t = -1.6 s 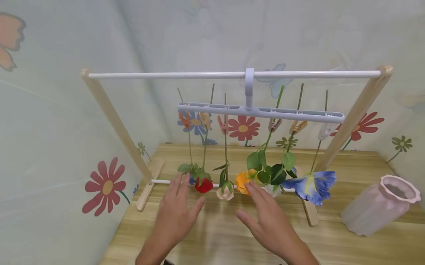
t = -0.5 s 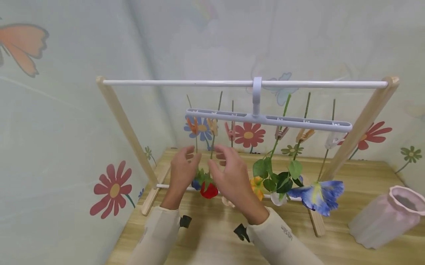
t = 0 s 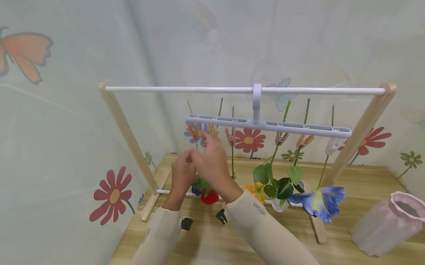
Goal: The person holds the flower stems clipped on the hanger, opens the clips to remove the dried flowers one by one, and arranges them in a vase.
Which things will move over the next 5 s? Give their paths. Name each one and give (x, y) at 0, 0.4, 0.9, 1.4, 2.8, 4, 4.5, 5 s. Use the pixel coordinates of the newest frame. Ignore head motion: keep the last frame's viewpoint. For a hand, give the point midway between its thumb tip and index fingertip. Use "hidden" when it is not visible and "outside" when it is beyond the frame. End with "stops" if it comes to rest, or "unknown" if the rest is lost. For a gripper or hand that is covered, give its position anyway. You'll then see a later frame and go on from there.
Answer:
blue rose: (197, 182) (196, 183) (193, 188) (192, 192) (195, 192) (178, 178) (172, 185) (184, 190)
orange clip: (195, 132) (195, 132) (189, 135) (189, 136) (186, 137) (203, 126) stops
left hand: (195, 155) (192, 158) (191, 159) (193, 158) (191, 162) (176, 162) (205, 171) (222, 184)
right hand: (193, 140) (188, 133) (184, 132) (185, 130) (184, 132) (207, 148) (219, 169) (230, 182)

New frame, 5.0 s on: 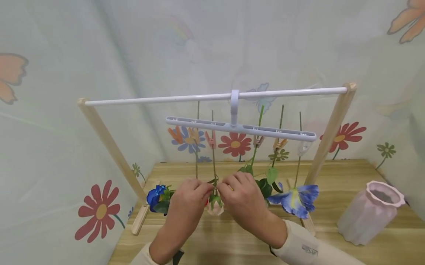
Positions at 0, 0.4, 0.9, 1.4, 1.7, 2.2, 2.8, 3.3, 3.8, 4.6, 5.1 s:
blue rose: (168, 198) (173, 196) (173, 191) (198, 166) (221, 150) (328, 116) (404, 117) (414, 135) (414, 128) (408, 140) (391, 166)
red rose: (197, 169) (197, 169) (197, 169) (197, 169) (197, 169) (197, 169) (195, 175) (196, 174) (196, 173) (193, 178) (194, 180)
left hand: (208, 189) (214, 192) (216, 191) (201, 178) (190, 168) (194, 155) (198, 159) stops
right hand: (216, 186) (222, 189) (220, 189) (239, 179) (262, 171) (329, 153) (387, 148) (401, 147) (401, 143) (394, 163) (387, 167)

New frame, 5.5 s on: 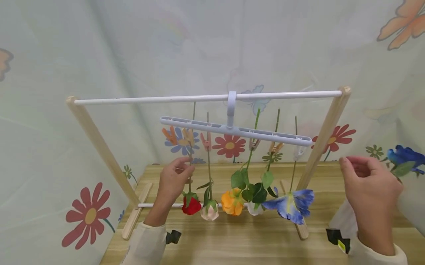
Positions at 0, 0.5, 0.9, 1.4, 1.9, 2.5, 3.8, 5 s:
red rose: (190, 183) (191, 184) (190, 185) (189, 187) (187, 188) (188, 188) (192, 192) (191, 196)
right hand: (338, 157) (279, 153) (246, 152) (210, 149) (180, 145) (181, 142) stops

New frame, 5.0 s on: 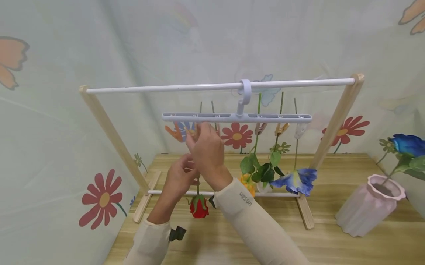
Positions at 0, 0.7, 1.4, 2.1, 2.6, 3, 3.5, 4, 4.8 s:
red rose: (198, 185) (197, 192) (196, 193) (199, 193) (198, 190) (207, 178) (206, 182) (202, 183) (203, 176)
left hand: (198, 161) (199, 171) (197, 180) (198, 188) (197, 186) (203, 180) (210, 178) (215, 180) (218, 178)
right hand: (190, 131) (189, 133) (193, 143) (205, 147) (213, 160) (216, 169) (217, 175) (219, 178) (226, 174)

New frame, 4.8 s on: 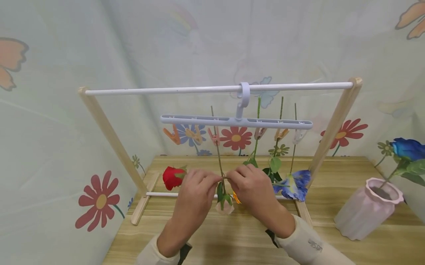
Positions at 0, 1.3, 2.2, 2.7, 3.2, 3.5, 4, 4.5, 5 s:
red rose: (201, 178) (322, 125) (424, 118) (371, 167) stops
left hand: (216, 180) (216, 160) stops
right hand: (224, 176) (322, 149) (403, 141) (407, 146) (359, 144) (318, 143) (270, 143) (236, 144) (212, 138)

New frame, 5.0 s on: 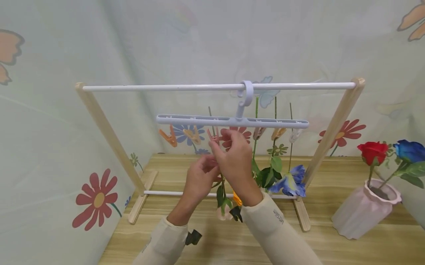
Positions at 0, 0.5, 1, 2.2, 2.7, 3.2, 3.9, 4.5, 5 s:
pale pink rose: (222, 187) (222, 189) (223, 191) (218, 199) (214, 203) (212, 190) (206, 182) (202, 180) (203, 178)
left hand: (218, 161) (218, 163) (219, 165) (220, 174) (221, 180) (218, 180) (220, 176) (223, 175) (226, 176)
right hand: (212, 137) (210, 136) (211, 137) (209, 136) (212, 139) (225, 149) (224, 172) (227, 174) (230, 175)

